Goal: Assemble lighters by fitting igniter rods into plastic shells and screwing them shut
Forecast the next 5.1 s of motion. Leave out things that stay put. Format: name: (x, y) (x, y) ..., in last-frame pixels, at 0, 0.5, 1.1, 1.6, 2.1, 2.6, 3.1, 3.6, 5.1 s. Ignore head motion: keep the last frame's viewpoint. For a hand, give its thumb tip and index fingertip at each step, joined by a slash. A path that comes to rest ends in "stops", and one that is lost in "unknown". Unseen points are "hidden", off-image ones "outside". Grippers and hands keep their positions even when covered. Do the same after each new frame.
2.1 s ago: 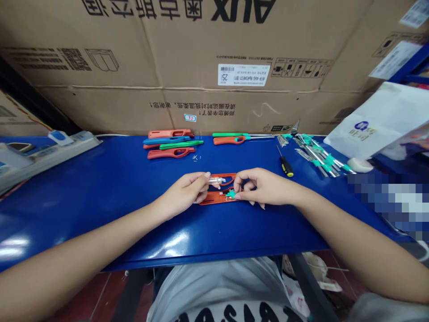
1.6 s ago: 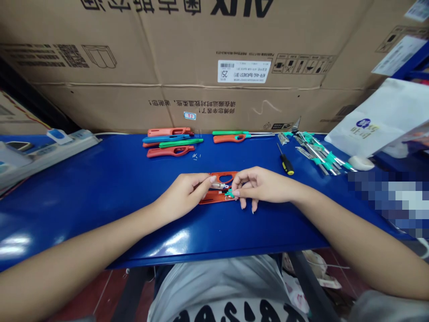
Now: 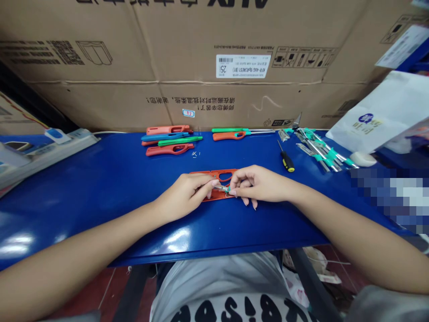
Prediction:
left hand: (218, 182)/(216, 196) (217, 179)/(212, 195) (217, 179)/(212, 196) (217, 181)/(210, 199) (218, 183)/(207, 200) (219, 182)/(206, 200) (220, 190)/(223, 192) stops
right hand: (226, 196)/(233, 193) (226, 193)/(233, 191) (226, 194)/(233, 191) (227, 193)/(233, 192) (228, 194)/(234, 192) (226, 195)/(232, 193) (228, 192)/(231, 193) (230, 191)/(230, 193) (231, 188)/(226, 193)

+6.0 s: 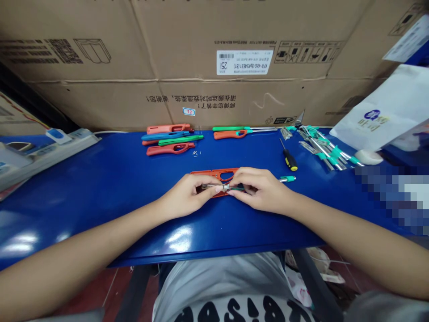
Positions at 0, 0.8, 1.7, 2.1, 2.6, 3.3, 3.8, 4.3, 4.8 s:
left hand: (224, 189)/(228, 190) (223, 191)/(229, 192) (223, 190)/(227, 190) (223, 188)/(228, 188) (224, 189)/(228, 188) (213, 192)/(222, 189) (211, 195)/(216, 190) (214, 194)/(215, 192) (214, 193)/(218, 191)
right hand: (231, 192)/(229, 191) (235, 192)/(229, 197) (236, 190)/(229, 193) (236, 188)/(230, 192) (234, 190)/(229, 191) (236, 196)/(227, 183) stops

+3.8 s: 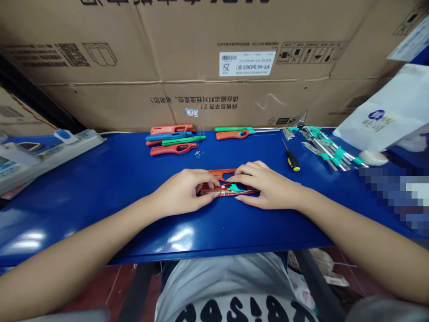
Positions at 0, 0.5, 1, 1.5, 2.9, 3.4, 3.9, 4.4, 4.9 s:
left hand: (214, 195)/(219, 190) (216, 193)/(218, 191) (217, 192)/(220, 191) (217, 193)/(221, 191) (217, 195)/(217, 191) (212, 196)/(215, 194) (219, 198)/(233, 198) (219, 200)/(234, 197) (214, 195)/(216, 194)
right hand: (237, 198)/(228, 183) (237, 196)/(228, 184) (237, 196)/(228, 185) (237, 196)/(228, 185) (237, 195)/(228, 185) (238, 195)/(228, 186) (244, 195)/(229, 185) (247, 195)/(230, 184) (251, 175)/(244, 169)

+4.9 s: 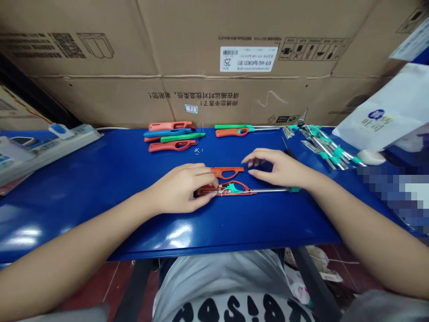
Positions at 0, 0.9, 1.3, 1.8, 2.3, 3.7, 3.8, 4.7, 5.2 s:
left hand: (213, 192)/(215, 191) (214, 192)/(219, 188) (211, 193)/(215, 191) (218, 194)/(223, 192) (219, 194)/(220, 196) (219, 200)/(235, 194) (218, 199)/(236, 193) (213, 197)/(239, 192) (212, 198)/(239, 192)
right hand: (250, 173)/(243, 166) (245, 174)/(234, 173) (244, 178)/(242, 175) (242, 179)/(239, 176) (231, 188)/(234, 185) (239, 192)/(235, 185) (238, 190)/(234, 184) (247, 190)/(236, 185) (247, 187)/(235, 185)

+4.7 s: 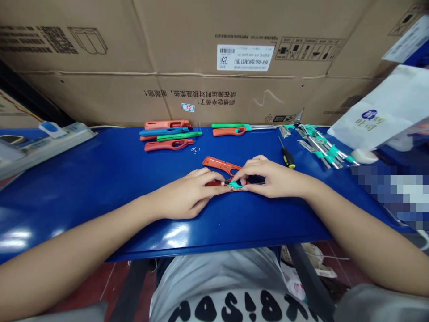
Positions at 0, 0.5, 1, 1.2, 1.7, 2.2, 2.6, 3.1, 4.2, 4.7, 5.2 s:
metal igniter rod assembly with green trigger and clear tank: (235, 185) (235, 185) (235, 185) (234, 185) (233, 185) (232, 185) (232, 185) (232, 185) (236, 182) (236, 183) (293, 177)
orange lighter shell cover half: (223, 165) (223, 165) (223, 165) (223, 165) (223, 165) (225, 166) (227, 165) (223, 171) (221, 185) stops
left hand: (210, 197)/(236, 191) (209, 198)/(236, 192) (211, 196)/(236, 191) (211, 196)/(233, 192) (216, 193)/(229, 192) (215, 188)/(228, 177) (211, 173)/(219, 164) (211, 179)/(216, 169) (210, 192)/(213, 184) (210, 194)/(212, 187) (212, 189)/(209, 187)
right hand: (244, 189)/(233, 184) (244, 186)/(232, 184) (245, 189)/(232, 185) (243, 188)/(231, 185) (244, 187)/(231, 184) (242, 175)/(236, 173) (240, 175)/(242, 175) (240, 167)/(233, 159) (235, 192)/(231, 181) (235, 194)/(232, 183) (235, 189)/(232, 183)

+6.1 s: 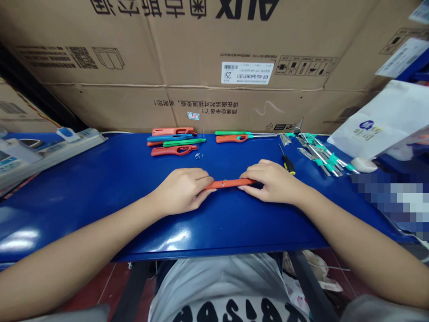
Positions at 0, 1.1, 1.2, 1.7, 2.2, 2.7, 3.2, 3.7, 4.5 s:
metal igniter rod assembly with green trigger and clear tank: hidden (293, 186) (291, 188) (266, 184) (246, 181) (244, 168) (226, 182) (224, 183) (241, 185)
orange lighter shell half: (227, 186) (225, 203) (225, 202) (221, 191) (216, 182) (209, 172) (214, 184) (214, 191) (223, 188)
orange lighter shell cover half: (226, 182) (225, 198) (225, 199) (221, 187) (217, 179) (210, 169) (214, 180) (213, 185) (222, 184)
left hand: (216, 189)/(212, 188) (225, 209)/(224, 207) (223, 208)/(224, 205) (214, 195)/(216, 187) (210, 186)/(205, 185) (203, 176)/(198, 176) (220, 188)/(204, 195) (222, 186)/(217, 200) (216, 192)/(215, 186)
right hand: (240, 188)/(242, 185) (233, 205)/(233, 201) (232, 205)/(233, 202) (241, 193)/(250, 195) (241, 190)/(245, 182) (257, 171)/(260, 173) (240, 188)/(238, 181) (243, 186)/(242, 184) (240, 186)/(240, 186)

